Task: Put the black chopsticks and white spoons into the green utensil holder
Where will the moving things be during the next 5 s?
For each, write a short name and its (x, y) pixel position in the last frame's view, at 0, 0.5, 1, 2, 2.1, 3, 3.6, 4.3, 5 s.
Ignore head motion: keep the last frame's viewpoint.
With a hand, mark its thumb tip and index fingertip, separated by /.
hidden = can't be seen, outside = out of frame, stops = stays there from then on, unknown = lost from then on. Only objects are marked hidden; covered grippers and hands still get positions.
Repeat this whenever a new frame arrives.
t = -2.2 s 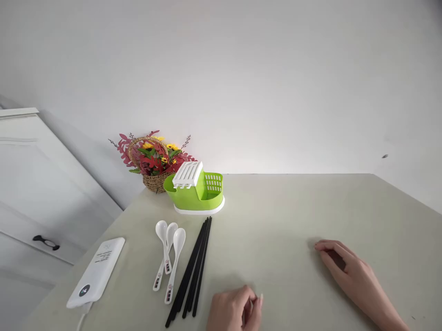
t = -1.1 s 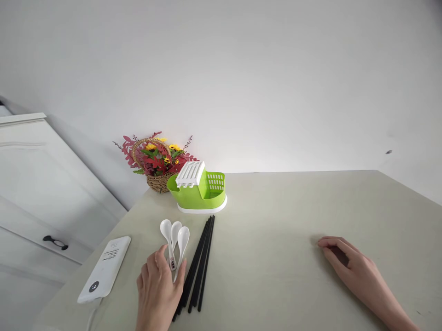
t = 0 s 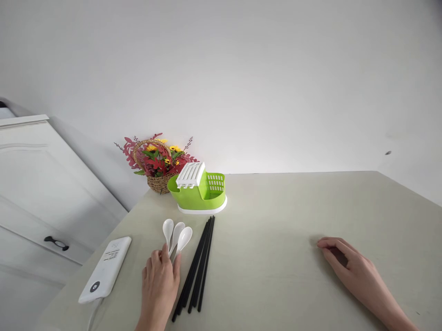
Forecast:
pair of black chopsticks: (205, 264) (205, 264) (205, 264) (205, 264) (205, 264) (205, 264) (205, 264) (195, 260) (197, 252)
pair of black chopsticks: (199, 266) (199, 266) (199, 266) (199, 266) (199, 266) (199, 266) (199, 266) (193, 261) (194, 251)
pair of black chopsticks: (192, 269) (192, 269) (192, 269) (192, 269) (192, 269) (192, 269) (192, 269) (191, 261) (192, 250)
white spoon: (178, 251) (178, 249) (178, 246) (236, 253) (258, 256) (276, 254) (265, 263) (260, 276) (260, 276)
white spoon: (168, 240) (172, 237) (174, 237) (234, 238) (254, 241) (271, 240) (256, 241) (251, 247) (251, 247)
white spoon: (175, 242) (176, 241) (178, 240) (237, 247) (259, 250) (278, 247) (265, 249) (257, 259) (257, 259)
left hand: (175, 255)/(168, 247) (177, 255)/(173, 247) (176, 255)/(174, 246) (230, 271)/(230, 254) (251, 273)/(253, 255) (272, 268)/(269, 252) (264, 272)/(256, 250) (194, 272)/(175, 248) (188, 268)/(191, 254)
right hand: (325, 252)/(321, 249) (325, 251)/(321, 249) (325, 251)/(321, 249) (325, 250)/(319, 249) (325, 249)/(319, 249) (320, 250)/(312, 252) (321, 250)/(311, 251) (324, 253)/(312, 253) (323, 254)/(314, 257)

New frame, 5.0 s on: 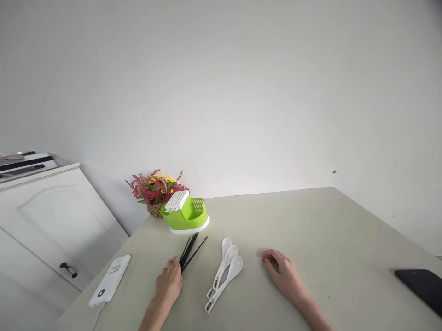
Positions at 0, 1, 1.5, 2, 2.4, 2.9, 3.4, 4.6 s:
pair of black chopsticks: (182, 265) (233, 246) (273, 258) (273, 253) (272, 270) (271, 271) (271, 271) (276, 276)
pair of black chopsticks: (180, 263) (231, 245) (271, 257) (271, 254) (271, 270) (269, 272) (269, 272) (273, 280)
pair of black chopsticks: (178, 262) (227, 241) (269, 254) (268, 252) (270, 270) (267, 271) (268, 272) (270, 280)
left hand: (174, 275)/(178, 266) (239, 259)/(230, 273) unknown
right hand: (266, 258)/(263, 262) (254, 259)/(254, 240) (245, 239)/(263, 265) (253, 232)/(260, 255) (257, 238)/(265, 252) (266, 249)/(265, 237) (269, 253)/(266, 244) (270, 248)/(269, 246)

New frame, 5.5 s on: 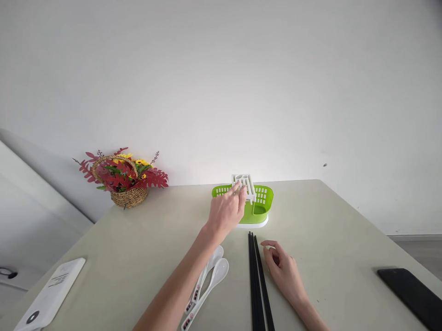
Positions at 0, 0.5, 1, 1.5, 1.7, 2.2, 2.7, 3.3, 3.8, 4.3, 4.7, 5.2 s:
pair of black chopsticks: (263, 283) (263, 283) (263, 283) (263, 283) (265, 290) (273, 291) (208, 232) (197, 220) (200, 222) (198, 185) (222, 187) (227, 186)
left hand: (247, 193)/(248, 189) (196, 215)/(199, 227) (194, 219)/(193, 234) (195, 223)/(194, 238) (196, 225)/(195, 240) (196, 228)/(197, 242) (194, 228)/(201, 239) (200, 233)/(207, 235) (203, 237)/(210, 237) (202, 235)/(207, 231) (201, 235)/(205, 236) (201, 234)/(205, 238)
right hand: (265, 249)/(261, 249) (264, 248)/(261, 249) (261, 242)/(259, 243) (261, 257)/(260, 259) (265, 270)/(265, 271) (266, 267)/(266, 272) (205, 222)/(216, 235) (190, 218)/(197, 226) (189, 205)/(194, 211) (208, 157)/(219, 165) (226, 161)/(229, 166) (224, 170)/(232, 168)

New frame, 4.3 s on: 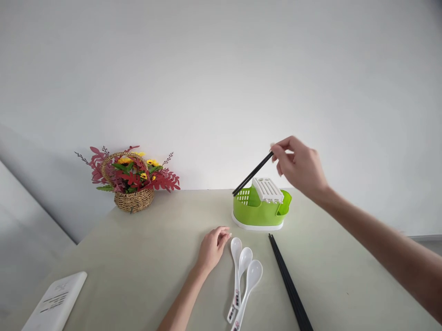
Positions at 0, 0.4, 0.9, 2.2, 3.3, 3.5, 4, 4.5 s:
pair of black chopsticks: (253, 173) (254, 183) (249, 186) stops
pair of black chopsticks: (290, 281) (290, 281) (290, 281) (291, 284) (317, 294) (319, 295) (270, 248) (227, 218)
right hand: (271, 146)/(274, 156) (260, 158)/(262, 164) (250, 169)/(253, 169) (292, 270)/(297, 278) (313, 280)/(313, 287) (316, 283)/(315, 290) (265, 238)/(276, 250) (224, 223)/(228, 231)

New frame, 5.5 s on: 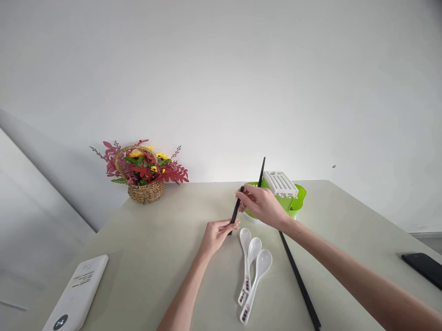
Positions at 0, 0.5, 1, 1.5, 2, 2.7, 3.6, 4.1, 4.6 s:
pair of black chopsticks: (236, 211) (237, 213) (237, 213) (270, 158) (257, 181) (256, 176) stops
pair of black chopsticks: (298, 278) (298, 278) (298, 278) (298, 278) (298, 278) (298, 278) (302, 273) (263, 223) (234, 213)
left hand: (237, 224)/(239, 220) (238, 226)/(241, 223) (236, 226)/(240, 224) (223, 213)/(225, 215) (226, 215)/(230, 220) (228, 214)/(230, 221) (229, 216)/(230, 221) (228, 215)/(232, 221) (227, 215)/(237, 225)
right hand: (237, 193)/(244, 204) (241, 188)/(244, 197) (243, 192)/(247, 198) (288, 132)/(292, 139) (260, 161)/(263, 165) (274, 193)/(267, 194) (295, 261)/(294, 264) (258, 219)/(270, 234) (230, 216)/(233, 227)

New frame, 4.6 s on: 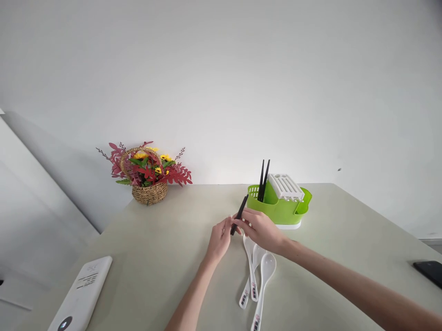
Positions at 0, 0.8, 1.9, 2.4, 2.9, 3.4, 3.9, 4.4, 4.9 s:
pair of black chopsticks: (239, 215) (241, 210) (240, 213) (262, 179) (266, 176) (260, 182) stops
white spoon: (263, 289) (263, 289) (263, 289) (263, 289) (263, 289) (263, 289) (263, 289) (263, 287) (277, 290)
left hand: (232, 217)/(241, 228) (241, 224)/(246, 224) (240, 228)/(245, 230) (239, 226)/(242, 230) (236, 223)/(240, 228) (236, 221)/(239, 228) (238, 222)/(240, 228) stops
right hand: (235, 219)/(238, 229) (242, 193)/(247, 204) (244, 186)/(245, 194) (283, 146)/(282, 155) (273, 149)/(275, 157) (260, 160)/(261, 160) (265, 220)/(270, 228) (270, 261)/(276, 264) (274, 263)/(285, 268)

